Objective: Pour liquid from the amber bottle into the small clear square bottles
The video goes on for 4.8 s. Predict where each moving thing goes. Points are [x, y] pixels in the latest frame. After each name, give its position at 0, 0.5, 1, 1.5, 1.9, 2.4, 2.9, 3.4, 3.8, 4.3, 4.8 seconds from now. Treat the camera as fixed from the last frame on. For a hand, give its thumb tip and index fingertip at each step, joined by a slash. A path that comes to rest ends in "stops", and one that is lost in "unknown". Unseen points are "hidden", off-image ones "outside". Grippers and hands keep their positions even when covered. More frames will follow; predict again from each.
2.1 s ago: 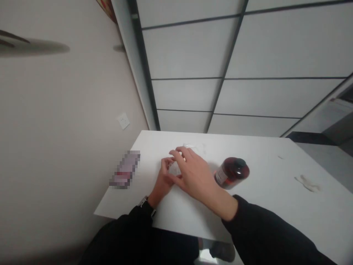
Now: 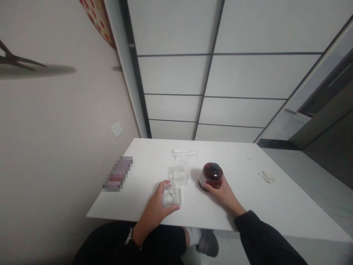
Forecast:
large amber bottle: [211, 177] [209, 185] [209, 184] stops
right hand: [203, 184]/[209, 170] [210, 169]/[214, 167] [220, 170]/[212, 167] [216, 170]/[212, 168] [213, 173]/[211, 168] [219, 171]/[209, 168] [217, 171]/[208, 168] [212, 169]/[212, 168] [211, 172]/[209, 165] [228, 179]/[223, 180] [227, 178]/[226, 191]

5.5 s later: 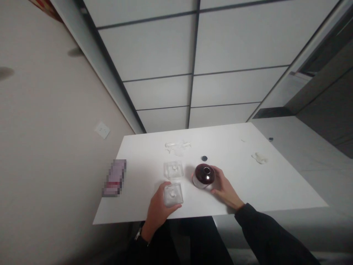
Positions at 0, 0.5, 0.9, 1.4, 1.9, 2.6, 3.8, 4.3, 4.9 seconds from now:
large amber bottle: [204, 176] [204, 176] [204, 178] [200, 198] [199, 196] stops
left hand: [177, 204]/[169, 185] [178, 204]/[170, 185] [177, 207]/[171, 182] [180, 209]/[174, 187] stops
right hand: [210, 191]/[210, 167] [203, 195]/[209, 166] [194, 186]/[204, 167] [198, 207]/[199, 182] [200, 205]/[192, 183] [202, 203]/[190, 182] [205, 202]/[190, 182] [207, 201]/[191, 182] [207, 200]/[191, 182]

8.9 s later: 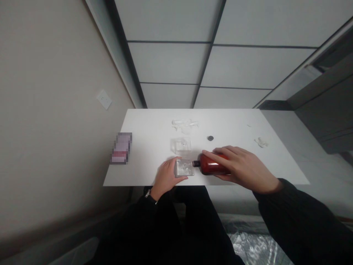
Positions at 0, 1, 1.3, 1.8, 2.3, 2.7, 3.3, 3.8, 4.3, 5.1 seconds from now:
large amber bottle: [215, 163] [215, 164] [215, 163] [213, 164] [222, 158] stops
small clear square bottle: [184, 168] [184, 168] [184, 168] [185, 168] [184, 167] [183, 169] [172, 172] [172, 172] [172, 172] [173, 166]
small clear square bottle: [180, 145] [180, 145] [180, 145] [180, 145] [180, 145] [180, 145] [180, 145] [185, 148] [188, 166] [189, 165]
left hand: [186, 178]/[181, 159] [186, 178]/[181, 159] [186, 178]/[181, 159] [187, 178]/[182, 159] [185, 175]/[179, 155] [185, 174]/[177, 156] [172, 163]/[167, 146] [189, 147]/[188, 140] [189, 173]/[188, 154] [178, 179]/[166, 149]
right hand: [218, 169]/[204, 152] [218, 168]/[204, 152] [218, 168]/[204, 152] [214, 171]/[202, 152] [213, 165]/[223, 147] [213, 165]/[224, 147] [213, 164]/[220, 149] [213, 163]/[220, 149] [214, 164]/[220, 151] [208, 164]/[223, 151]

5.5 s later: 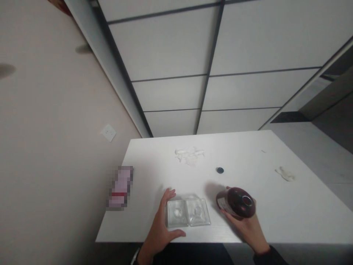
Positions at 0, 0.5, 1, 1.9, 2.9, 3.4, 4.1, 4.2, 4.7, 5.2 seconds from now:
large amber bottle: [236, 204] [233, 200] [233, 199] [232, 199] [235, 198] [236, 199] [239, 203] [240, 210] [232, 219] [231, 214]
left hand: [185, 236]/[168, 192] [187, 232]/[166, 191] [188, 231]/[170, 191] [186, 228]/[169, 192] [186, 231]/[170, 192] [187, 229]/[172, 191] [187, 228]/[171, 190] [186, 228]/[172, 190] [185, 227]/[176, 199] [186, 228]/[176, 200]
right hand: [221, 211]/[232, 194] [222, 210]/[233, 191] [223, 212]/[234, 190] [222, 211]/[233, 189] [221, 210]/[234, 190] [221, 210]/[231, 191] [223, 213]/[235, 194] [227, 217]/[237, 197] [236, 224]/[232, 208] [238, 218]/[228, 205]

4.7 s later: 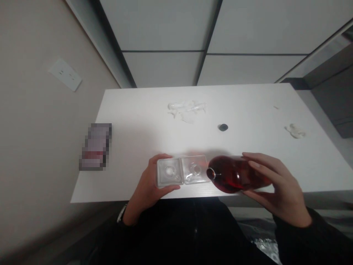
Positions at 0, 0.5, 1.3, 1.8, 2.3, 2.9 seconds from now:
large amber bottle: [238, 174] [240, 169] [243, 169] [246, 169] [249, 168] [254, 168]
right hand: [239, 179]/[246, 162] [244, 173]/[244, 157] [252, 174]/[243, 160] [256, 175]/[243, 161] [265, 175]/[248, 161] [270, 175]/[256, 164]

